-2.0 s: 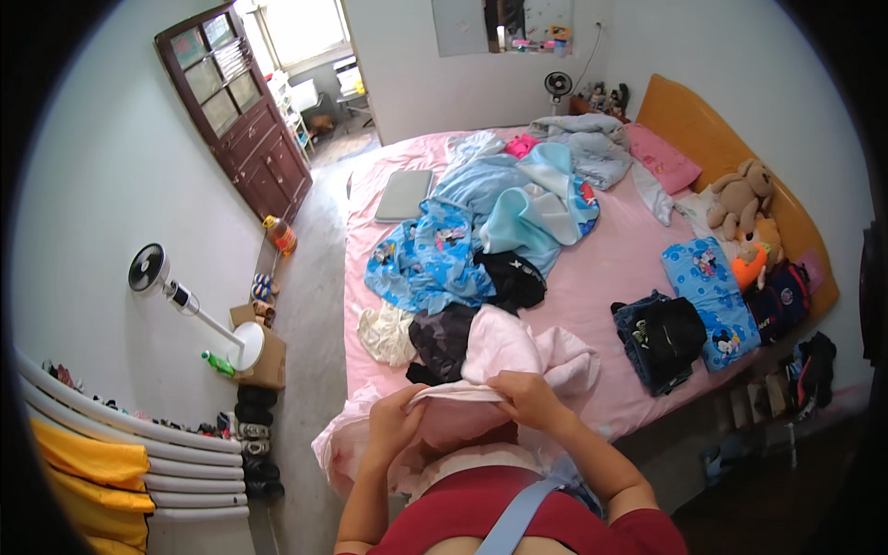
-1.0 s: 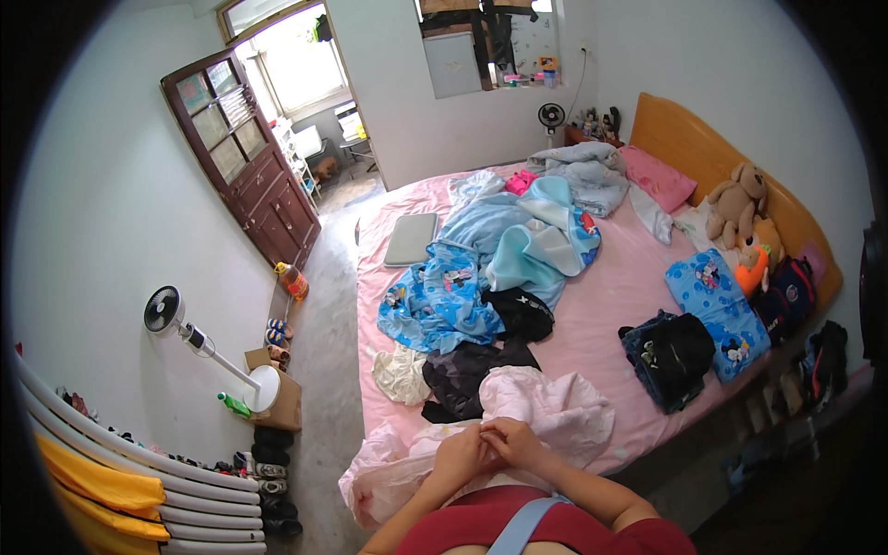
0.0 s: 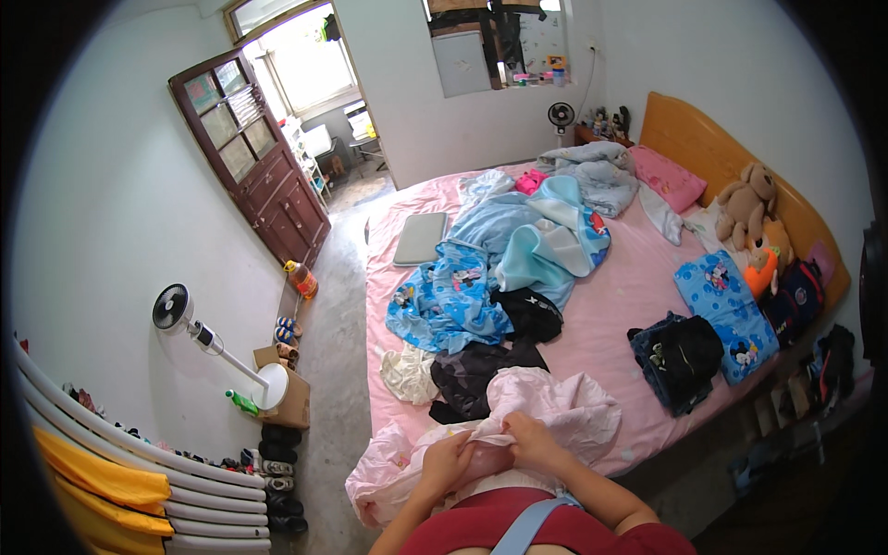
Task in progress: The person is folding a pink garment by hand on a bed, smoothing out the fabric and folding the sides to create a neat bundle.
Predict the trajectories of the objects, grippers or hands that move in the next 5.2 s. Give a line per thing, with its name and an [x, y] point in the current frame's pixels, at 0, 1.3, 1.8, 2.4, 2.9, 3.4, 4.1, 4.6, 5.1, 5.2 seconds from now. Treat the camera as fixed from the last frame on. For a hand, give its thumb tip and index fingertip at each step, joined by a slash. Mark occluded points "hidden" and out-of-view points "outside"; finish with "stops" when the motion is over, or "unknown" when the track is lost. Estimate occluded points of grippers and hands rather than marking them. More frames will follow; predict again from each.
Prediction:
left hand: [474, 444]/[471, 431] [481, 460]/[487, 442] [494, 470]/[503, 454] [486, 458]/[496, 444] [483, 454]/[489, 439] [445, 420]/[446, 408] [468, 427]/[467, 413] [502, 439]/[494, 429] [487, 435]/[488, 421] [484, 433]/[484, 418]
right hand: [512, 444]/[503, 427] [502, 411]/[496, 407] [495, 430]/[489, 432] [507, 444]/[493, 452] [519, 435]/[517, 437] [519, 395]/[513, 387] [523, 408]/[517, 405] [519, 422]/[515, 419] [517, 427]/[515, 409] [522, 432]/[522, 411]

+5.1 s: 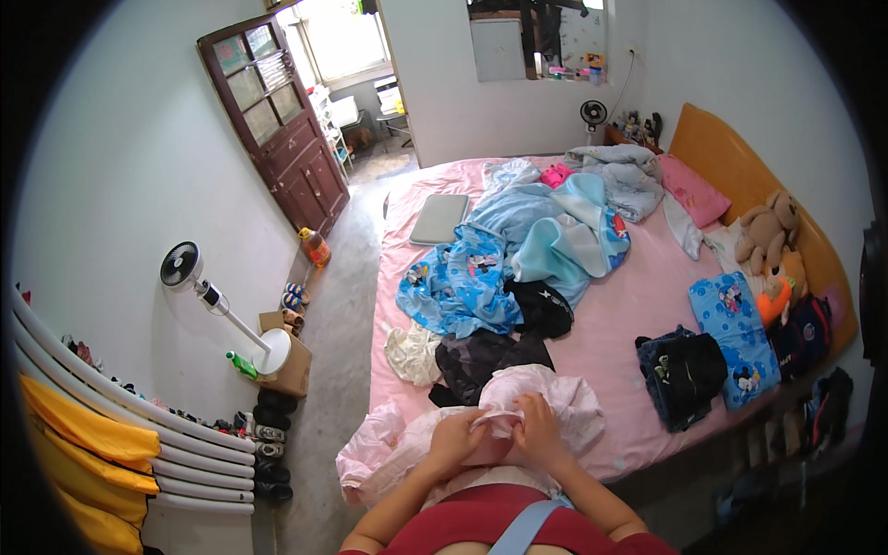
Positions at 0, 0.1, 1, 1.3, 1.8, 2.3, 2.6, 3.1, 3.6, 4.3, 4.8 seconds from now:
pink garment with yellow prints: [486, 423] [488, 422] [474, 428] [464, 430] [459, 426] [472, 420] [475, 416] [469, 426] [474, 434] [464, 421] [463, 425]
left hand: [487, 426]/[489, 412] [483, 423]/[486, 409] [490, 450]/[495, 432] [493, 467]/[503, 446] [487, 459]/[497, 439] [478, 435]/[480, 419] [462, 417]/[466, 399] [440, 429]/[446, 415] [467, 442]/[460, 435] [499, 445]/[491, 433] [492, 455]/[498, 440]
right hand: [518, 422]/[518, 403] [521, 428]/[524, 406] [549, 397]/[540, 392] [506, 412]/[498, 408] [507, 436]/[483, 447] [507, 404]/[503, 397] [524, 397]/[522, 384] [510, 430]/[506, 418] [499, 455]/[508, 422] [510, 431]/[508, 423] [511, 430]/[499, 431]

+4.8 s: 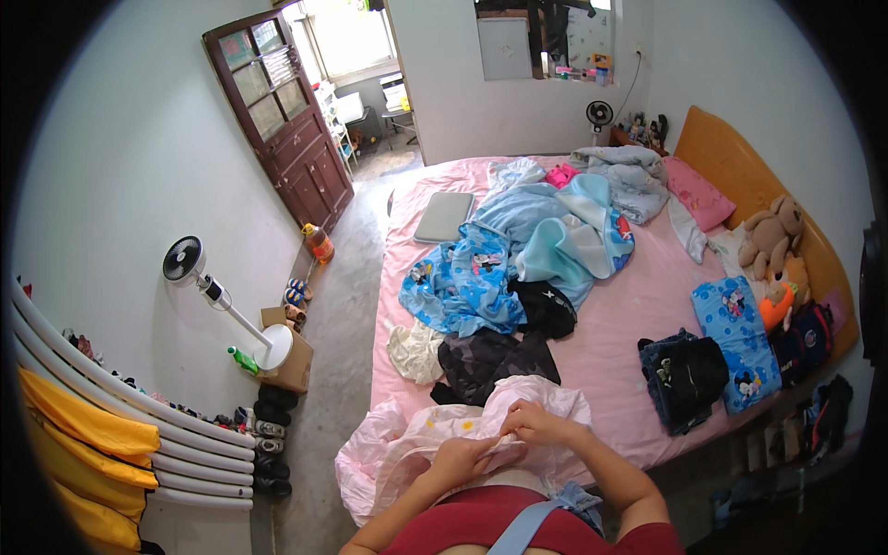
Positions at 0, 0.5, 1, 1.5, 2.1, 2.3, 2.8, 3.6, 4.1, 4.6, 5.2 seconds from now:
pink garment with yellow prints: [465, 425] [463, 424] [480, 415] [477, 429] [476, 428] [477, 425] [479, 428] [479, 426] [471, 424] [476, 427] [455, 426]
left hand: [493, 455]/[500, 440] [491, 458]/[496, 444] [484, 428]/[491, 411] [471, 433]/[474, 417] [474, 432]/[475, 421] [473, 433]/[475, 417] [475, 428]/[476, 415] [475, 427]/[478, 412] [479, 445]/[484, 429] [473, 431]/[471, 419] [513, 434]/[511, 423]
right hand: [513, 431]/[501, 431] [525, 434]/[516, 431] [531, 388]/[526, 384] [535, 428]/[536, 420] [547, 410]/[548, 403] [536, 439]/[535, 435] [496, 450]/[511, 423] [523, 441]/[520, 425] [540, 426]/[533, 422] [528, 421]/[528, 419] [530, 432]/[525, 421]

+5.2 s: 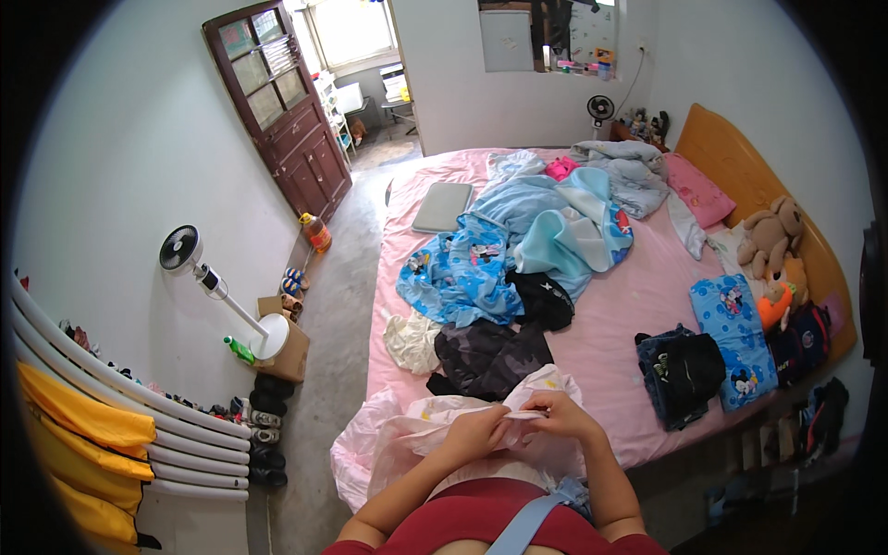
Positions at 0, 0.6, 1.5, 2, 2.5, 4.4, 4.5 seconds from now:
pink garment with yellow prints: [451, 416] [463, 411] [464, 412] [482, 417] [482, 422] [450, 437] [453, 437]
left hand: [509, 425]/[508, 414] [494, 422]/[493, 413] [489, 428]/[492, 418] [485, 420]/[484, 407] [481, 427]/[482, 415] [500, 453]/[500, 440] [503, 453]/[502, 441]
right hand: [527, 423]/[521, 413] [548, 408]/[542, 397] [543, 420]/[540, 415] [557, 405]/[556, 400] [557, 411]/[559, 407] [543, 446]/[555, 439] [545, 445]/[557, 438]

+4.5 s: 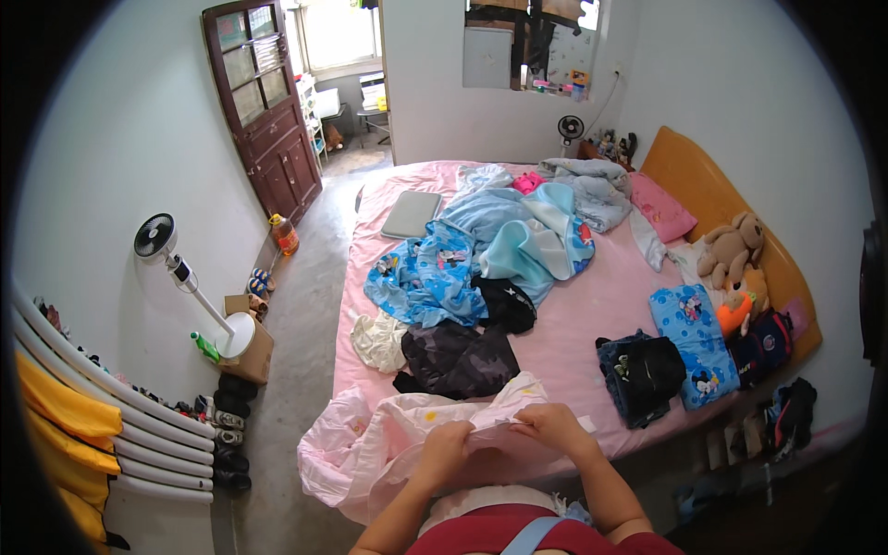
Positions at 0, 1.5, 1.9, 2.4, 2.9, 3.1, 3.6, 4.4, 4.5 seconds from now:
pink garment with yellow prints: [423, 423] [480, 429] [485, 425] [487, 430] [509, 426] [508, 426] [502, 430] [496, 440] [495, 438]
left hand: [472, 439]/[471, 428] [547, 417]/[546, 399] [550, 403]/[547, 399] [554, 404]/[547, 409] [571, 387]/[572, 386] [578, 391]/[578, 387] [581, 414]/[575, 402] [579, 446]/[571, 438] [580, 447]/[572, 435]
right hand: [513, 429]/[524, 424] [576, 394]/[573, 384] [583, 389]/[581, 373] [588, 388]/[582, 383] [596, 393]/[594, 383] [591, 394]/[590, 384] [586, 394]/[588, 382] [605, 391]/[602, 378] [596, 404]/[592, 392]

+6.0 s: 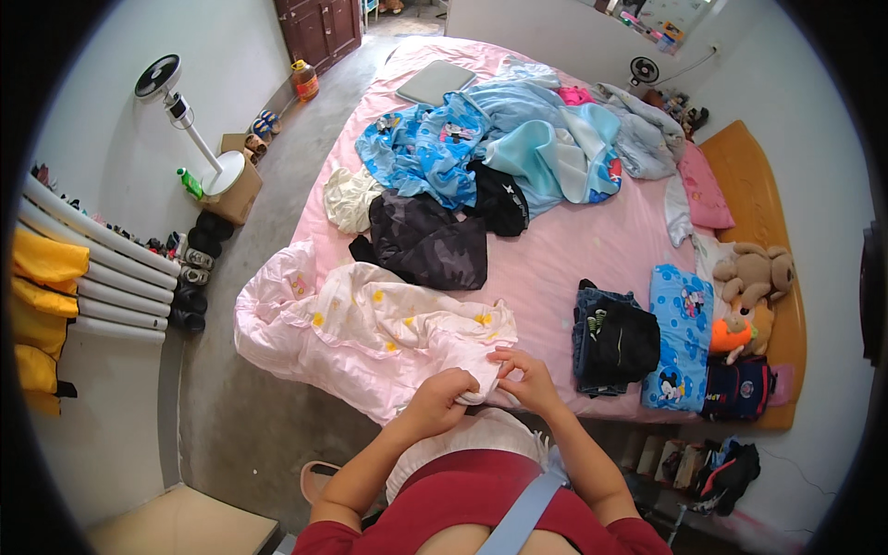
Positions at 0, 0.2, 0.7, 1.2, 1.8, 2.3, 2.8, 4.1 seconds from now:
pink garment with yellow prints: [375, 333] [373, 332] [396, 344] [427, 355] [430, 351] [435, 353] [428, 356] [436, 350]
left hand: [461, 394]/[470, 382] [449, 391]/[454, 376] [492, 391]/[484, 384] [505, 399]/[499, 398] [508, 405]/[498, 402] [517, 415]/[505, 405] [506, 406]/[503, 397] [519, 387]/[509, 380]
right hand: [496, 379]/[502, 375] [488, 377]/[490, 372] [495, 387]/[490, 381] [520, 384]/[519, 373] [516, 360]/[514, 357] [531, 361]/[529, 354] [529, 385]/[533, 379] [533, 367]/[531, 356]

